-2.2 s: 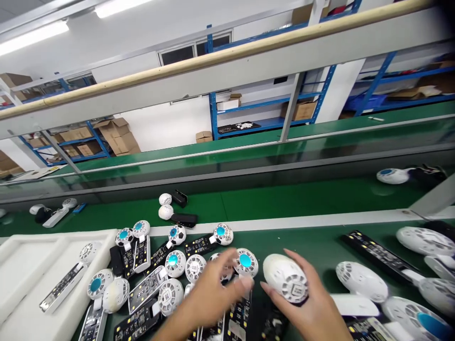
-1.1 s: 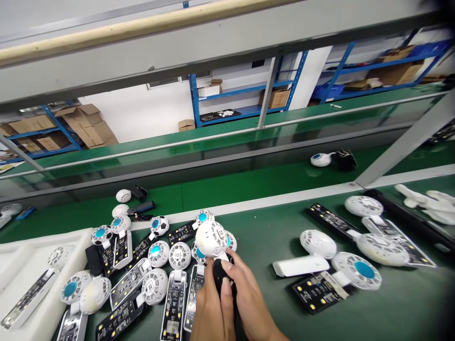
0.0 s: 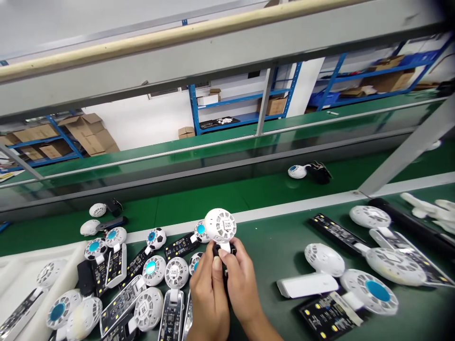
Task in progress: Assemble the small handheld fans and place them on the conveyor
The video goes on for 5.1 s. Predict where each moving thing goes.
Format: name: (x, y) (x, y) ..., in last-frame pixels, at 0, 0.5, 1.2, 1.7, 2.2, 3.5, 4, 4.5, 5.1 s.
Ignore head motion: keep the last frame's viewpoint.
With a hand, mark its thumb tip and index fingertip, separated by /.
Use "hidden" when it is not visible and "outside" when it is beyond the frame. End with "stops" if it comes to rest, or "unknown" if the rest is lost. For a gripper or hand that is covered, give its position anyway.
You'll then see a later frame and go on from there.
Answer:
white-headed fan with black handle: (223, 248) (219, 253) (219, 263) (226, 272) (213, 262) (200, 265) (200, 265) (209, 269) (210, 276)
left hand: (214, 262)/(215, 241) (217, 253)/(217, 239) (215, 272)/(216, 249) (224, 284)/(224, 256) (212, 275)/(208, 251) (199, 262)/(210, 255) (200, 257)/(212, 270) (199, 236)/(216, 250) (201, 245)/(210, 257)
right hand: (222, 245)/(218, 238) (222, 246)/(213, 233) (226, 267)/(229, 298) (237, 273)/(243, 309) (224, 274)/(228, 271) (223, 269)/(217, 254) (230, 263)/(220, 255) (215, 251)/(211, 253) (219, 269)/(212, 273)

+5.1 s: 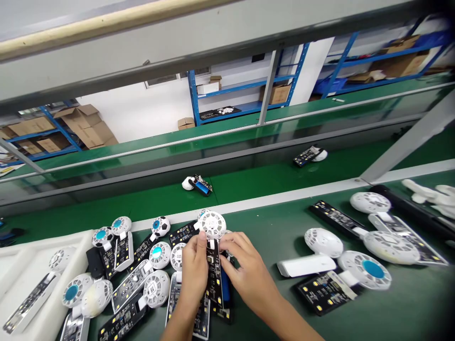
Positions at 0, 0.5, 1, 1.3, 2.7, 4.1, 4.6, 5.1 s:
white-headed fan with black handle: (215, 258) (222, 263) (225, 266) (226, 268) (153, 186) stops
white fan with blue center and black handle: (220, 309) (220, 309) (220, 309) (220, 309) (220, 309) (221, 254) (223, 253) (225, 253)
left hand: (206, 230)/(215, 241) (216, 254)/(208, 231) (217, 261)/(212, 232) (214, 264)/(211, 236) (177, 236)/(205, 226) (224, 274)/(222, 258) (226, 267)/(223, 250) (226, 266)/(225, 250)
right hand: (224, 252)/(218, 255) (221, 249)/(217, 253) (224, 254)/(218, 261) (231, 257)/(223, 266) unknown

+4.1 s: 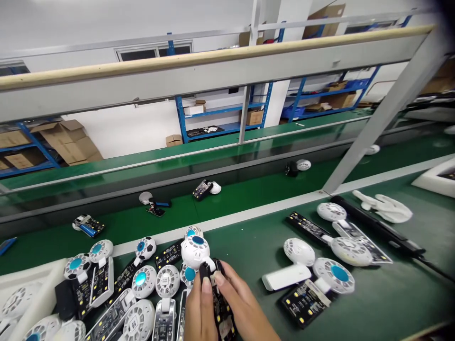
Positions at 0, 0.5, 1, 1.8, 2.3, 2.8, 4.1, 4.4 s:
white fan with blue center and black handle: (205, 272) (208, 270) (210, 271) (215, 291) (205, 297) (203, 279) (203, 270) (204, 277)
left hand: (210, 294)/(209, 278) (212, 287)/(209, 268) (212, 284)/(211, 268) (223, 316)/(211, 281) (214, 314)/(205, 292) unknown
right hand: (216, 267)/(206, 261) (212, 266)/(208, 272) (215, 274)/(209, 267) (234, 296)/(249, 322) (224, 293)/(238, 318) (219, 296)/(228, 323) (211, 287)/(211, 258) (214, 283)/(208, 274)

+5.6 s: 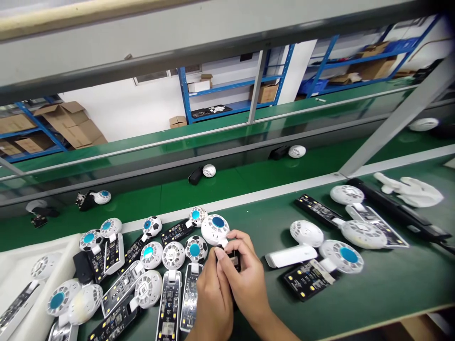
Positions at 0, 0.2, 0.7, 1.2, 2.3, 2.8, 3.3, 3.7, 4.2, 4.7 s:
white fan with blue center and black handle: (221, 246) (217, 245) (165, 265) (150, 274) (155, 269) (168, 256) hidden hidden (175, 262) (184, 273)
left hand: (220, 264)/(227, 247) (217, 260)/(229, 251) (209, 256)/(223, 251) (207, 257)/(216, 246) (210, 268)/(201, 251) (209, 269)/(204, 251) (201, 266)/(199, 255) (191, 248)/(195, 239) (217, 267)/(208, 245) (214, 276)/(202, 252)
right hand: (222, 248)/(223, 257) (222, 245)/(222, 255) (215, 248)/(218, 257) (212, 250)/(219, 256) (219, 250)/(223, 274) (223, 247)/(227, 272) (217, 250)/(214, 242) (211, 254)/(208, 252) (218, 261)/(212, 266) (219, 268)/(212, 272)

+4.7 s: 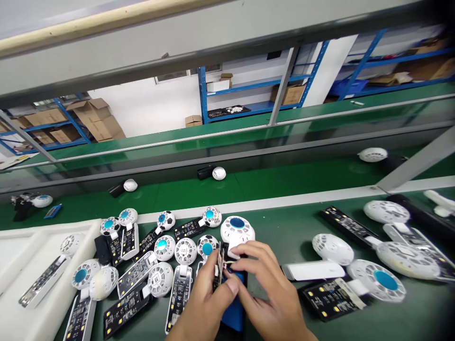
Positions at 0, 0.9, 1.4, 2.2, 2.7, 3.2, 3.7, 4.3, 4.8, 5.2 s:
white fan with blue center and black handle: (234, 265) (240, 272) (208, 193) (69, 201) stops
soccer-ball fan with white handle: (205, 258) (205, 258) (205, 258) (227, 272) (236, 251) (257, 245) (258, 244) (258, 241) (276, 244) (281, 246)
left hand: (231, 276)/(216, 252) (229, 279)/(229, 255) (210, 182)/(206, 184) (228, 288)/(220, 270) (236, 271)/(228, 247) (242, 265)/(233, 241) (237, 258)/(236, 238) (235, 251)/(233, 232) (243, 246)/(251, 235) (248, 243)/(252, 232)
right hand: (238, 269)/(232, 272) (243, 281)/(237, 280) (242, 272)/(239, 249) (224, 250)/(229, 225) (233, 242)/(223, 249) (248, 241)/(241, 247) (244, 240)/(239, 242) (242, 236)/(236, 238) (248, 237)/(242, 231) (251, 239)/(242, 227)

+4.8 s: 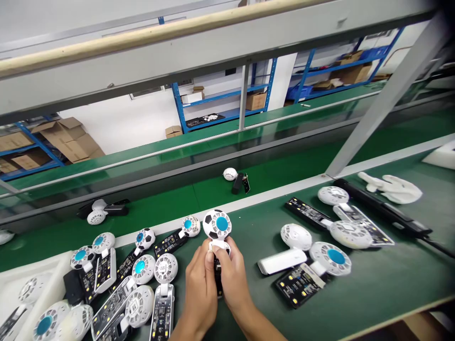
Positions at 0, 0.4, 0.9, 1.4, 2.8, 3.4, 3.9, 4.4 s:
soccer-ball fan with white handle: (219, 247) (221, 249) (209, 257) (201, 260) (204, 268) (220, 271) (228, 275) (219, 272)
white fan with open black handle and blue battery: (236, 180) (236, 180) (236, 180) (236, 180) (236, 180) (236, 180) (216, 203) (180, 246)
left hand: (211, 253)/(220, 240) (215, 249)/(221, 237) (210, 260)/(211, 247) (203, 259)/(208, 252) (202, 250)/(215, 259) (202, 235)/(203, 247) unknown
right hand: (216, 243)/(212, 238) (218, 244)/(211, 234) (214, 263)/(217, 275) (207, 268)/(212, 291) (210, 264)/(214, 279) (215, 265)/(219, 259) (222, 260)/(225, 252) (199, 242)/(194, 234)

